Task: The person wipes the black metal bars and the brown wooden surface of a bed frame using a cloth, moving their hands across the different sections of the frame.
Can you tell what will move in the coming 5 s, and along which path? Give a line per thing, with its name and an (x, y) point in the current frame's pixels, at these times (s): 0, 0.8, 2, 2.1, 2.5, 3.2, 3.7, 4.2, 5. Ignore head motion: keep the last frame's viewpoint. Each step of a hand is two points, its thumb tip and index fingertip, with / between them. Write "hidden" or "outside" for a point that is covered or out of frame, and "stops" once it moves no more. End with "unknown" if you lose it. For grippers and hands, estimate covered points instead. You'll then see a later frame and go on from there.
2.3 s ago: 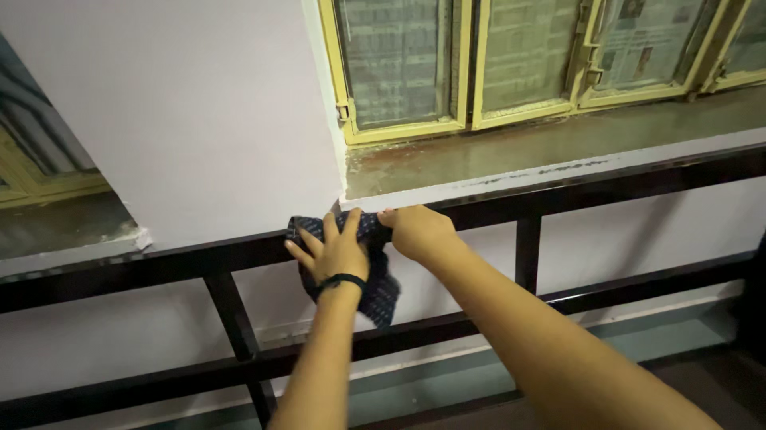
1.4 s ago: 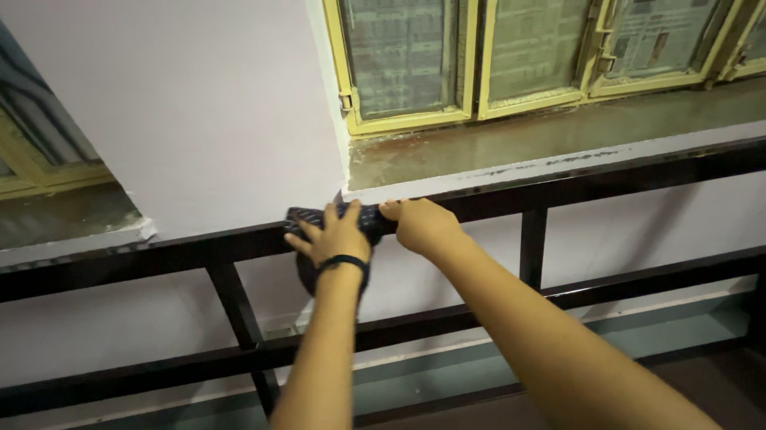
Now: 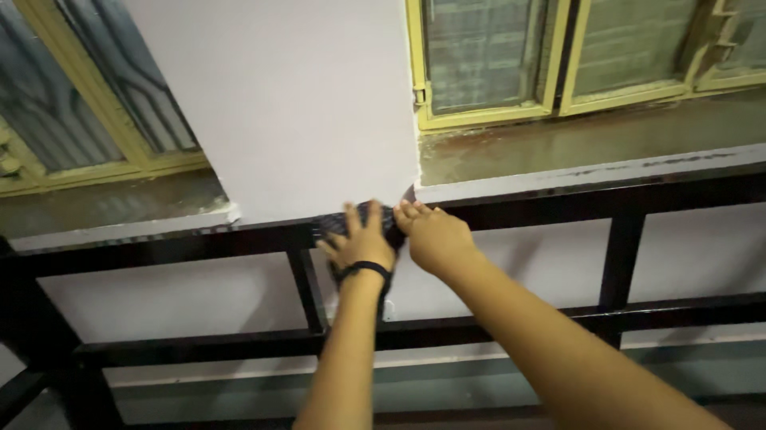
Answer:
dark blue patterned cloth: (357, 233) (292, 249) (324, 257) (326, 256) (320, 271) (333, 311) (323, 280) (335, 317) (346, 320)
left hand: (383, 244)/(373, 199) (312, 244)/(311, 216) (340, 255)/(294, 219) (331, 256)/(283, 223) (309, 262)/(294, 270) (323, 292)/(312, 298) (320, 261)/(311, 271) (325, 299)/(313, 304) (337, 318)/(307, 310)
right hand: (421, 231)/(397, 208) (427, 238)/(394, 214) (427, 235)/(400, 212) (422, 236)/(401, 212) (409, 240)/(394, 213) (386, 257)/(352, 238) (391, 260)/(353, 236) (403, 292)/(360, 262) (482, 350)/(442, 316)

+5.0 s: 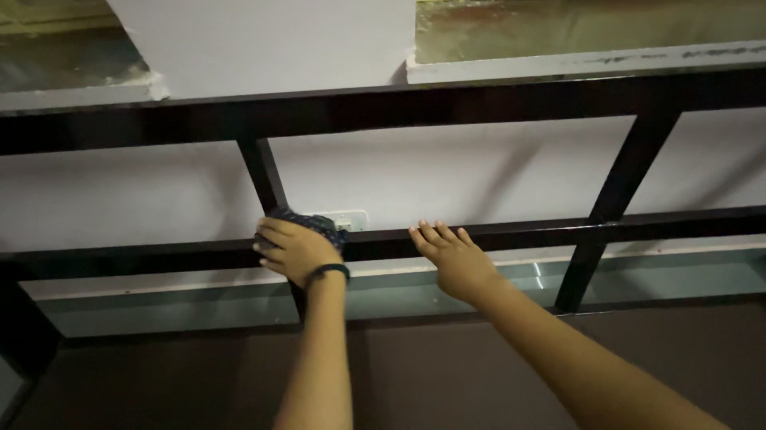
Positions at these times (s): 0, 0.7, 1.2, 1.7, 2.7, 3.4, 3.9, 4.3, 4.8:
dark blue patterned cloth: (309, 229) (332, 233) (393, 240) (337, 237) (335, 258) (339, 234) (366, 227) (326, 225) (260, 165)
left hand: (298, 227)/(263, 217) (325, 215)/(322, 203) (389, 242)/(392, 223) (347, 241)/(332, 223) (347, 280)/(329, 257) (330, 224)/(326, 201) (391, 243)/(395, 221) (319, 241)/(335, 215) (292, 182)/(294, 155)

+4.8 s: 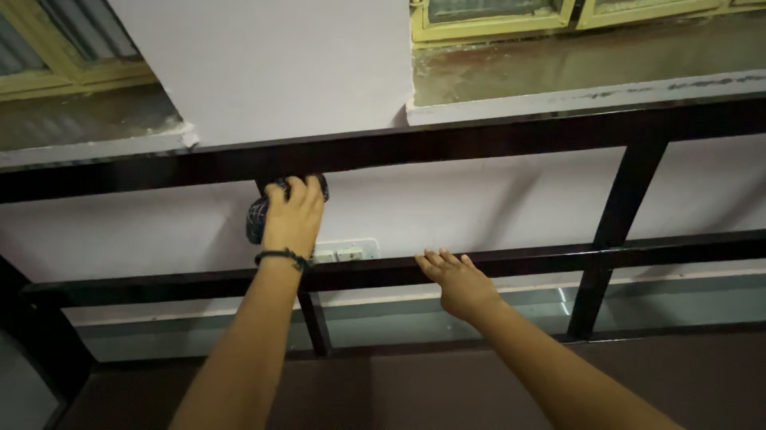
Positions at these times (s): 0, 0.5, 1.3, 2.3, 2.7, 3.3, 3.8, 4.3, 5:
dark blue patterned cloth: (280, 201) (354, 264) (426, 250) (485, 247) (448, 253) (477, 247) (529, 250) (521, 251) (582, 248)
left hand: (309, 216)/(311, 191) (353, 262)/(360, 253) (433, 267)/(418, 236) (488, 265)/(479, 228) (444, 264)/(437, 228) (478, 264)/(477, 228) (531, 272)/(530, 228) (516, 262)/(519, 227) (588, 255)/(577, 224)
right hand: (458, 288)/(420, 257) (459, 290)/(424, 256) (545, 276)/(512, 247) (546, 273)/(512, 244) (551, 276)/(512, 244) (631, 263)/(601, 250) (637, 263)/(603, 236) (638, 266)/(604, 237) (691, 272)/(651, 224)

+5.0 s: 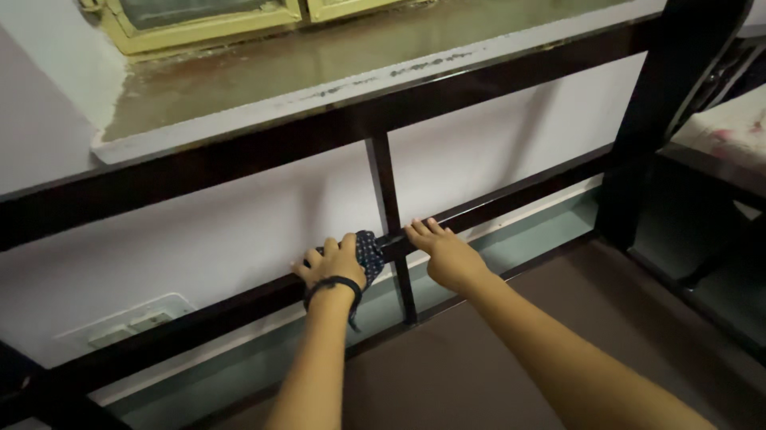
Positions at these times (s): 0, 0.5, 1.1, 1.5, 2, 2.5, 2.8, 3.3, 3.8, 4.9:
dark blue patterned cloth: (359, 259) (350, 252) (366, 254) (350, 252) (354, 253) (401, 320) (381, 289) (368, 249) (375, 246) (395, 292)
left hand: (363, 266)/(351, 238) (360, 278)/(370, 238) (377, 261)/(365, 226) (372, 277)/(378, 235) (380, 290)/(381, 239) (407, 347)/(414, 305) (396, 316)/(400, 275) (361, 274)/(371, 246) (374, 273)/(381, 246) (383, 305)/(398, 287)
right hand: (440, 255)/(405, 222) (426, 249)/(393, 226) (422, 253)/(391, 231) (422, 260)/(389, 227) (416, 259)/(388, 231) (424, 257)/(389, 231) (417, 253)/(388, 231) (428, 260)/(393, 240) (428, 261)/(398, 248) (427, 272)/(394, 236)

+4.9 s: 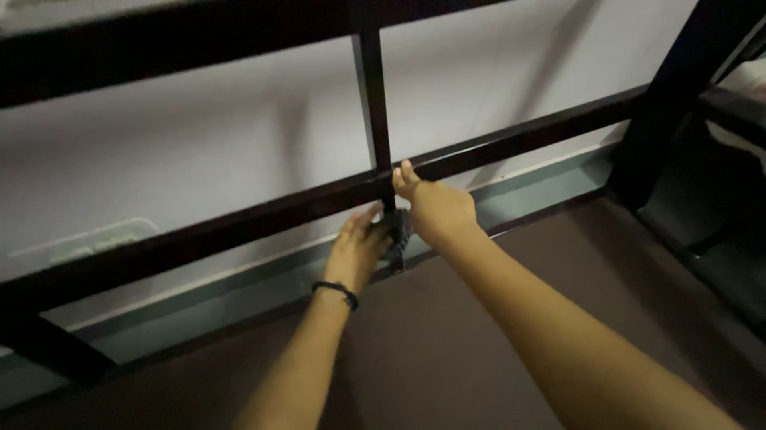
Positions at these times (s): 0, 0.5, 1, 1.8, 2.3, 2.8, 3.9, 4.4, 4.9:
dark blue patterned cloth: (390, 234) (317, 223) (388, 215) (387, 261) (382, 269) (345, 287) (343, 278) (259, 300) (305, 281)
left hand: (375, 246)/(394, 229) (304, 244)/(313, 220) (387, 245)/(396, 216) (400, 293)/(411, 260) (412, 295)/(409, 257) (377, 300)/(371, 278) (366, 295)/(361, 278) (292, 316)/(287, 290) (321, 287)/(318, 269)
right hand: (426, 215)/(394, 173) (431, 211)/(394, 176) (434, 216)/(395, 174) (439, 276)/(426, 246) (419, 307)/(424, 271) (405, 320)/(414, 273) (404, 315)/(413, 271) (404, 293)/(413, 257) (398, 288)/(397, 263)

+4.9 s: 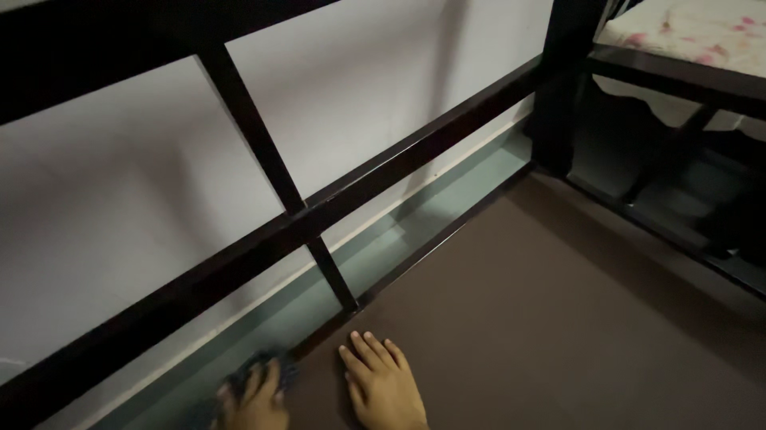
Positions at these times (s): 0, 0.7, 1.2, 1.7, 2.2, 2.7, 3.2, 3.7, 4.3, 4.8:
dark blue patterned cloth: (254, 385) (235, 397) (298, 366) (303, 361) outside outside outside outside outside outside
left hand: (274, 386)/(267, 364) (259, 407)/(248, 385) (331, 384)/(327, 335) (330, 397)/(337, 355) outside outside outside outside outside outside
right hand: (351, 374)/(343, 344) (355, 379)/(347, 349) (354, 380)/(348, 349) (366, 381)/(354, 351) (371, 376)/(360, 348) outside/(249, 416) outside/(255, 420) outside/(255, 425) outside outside

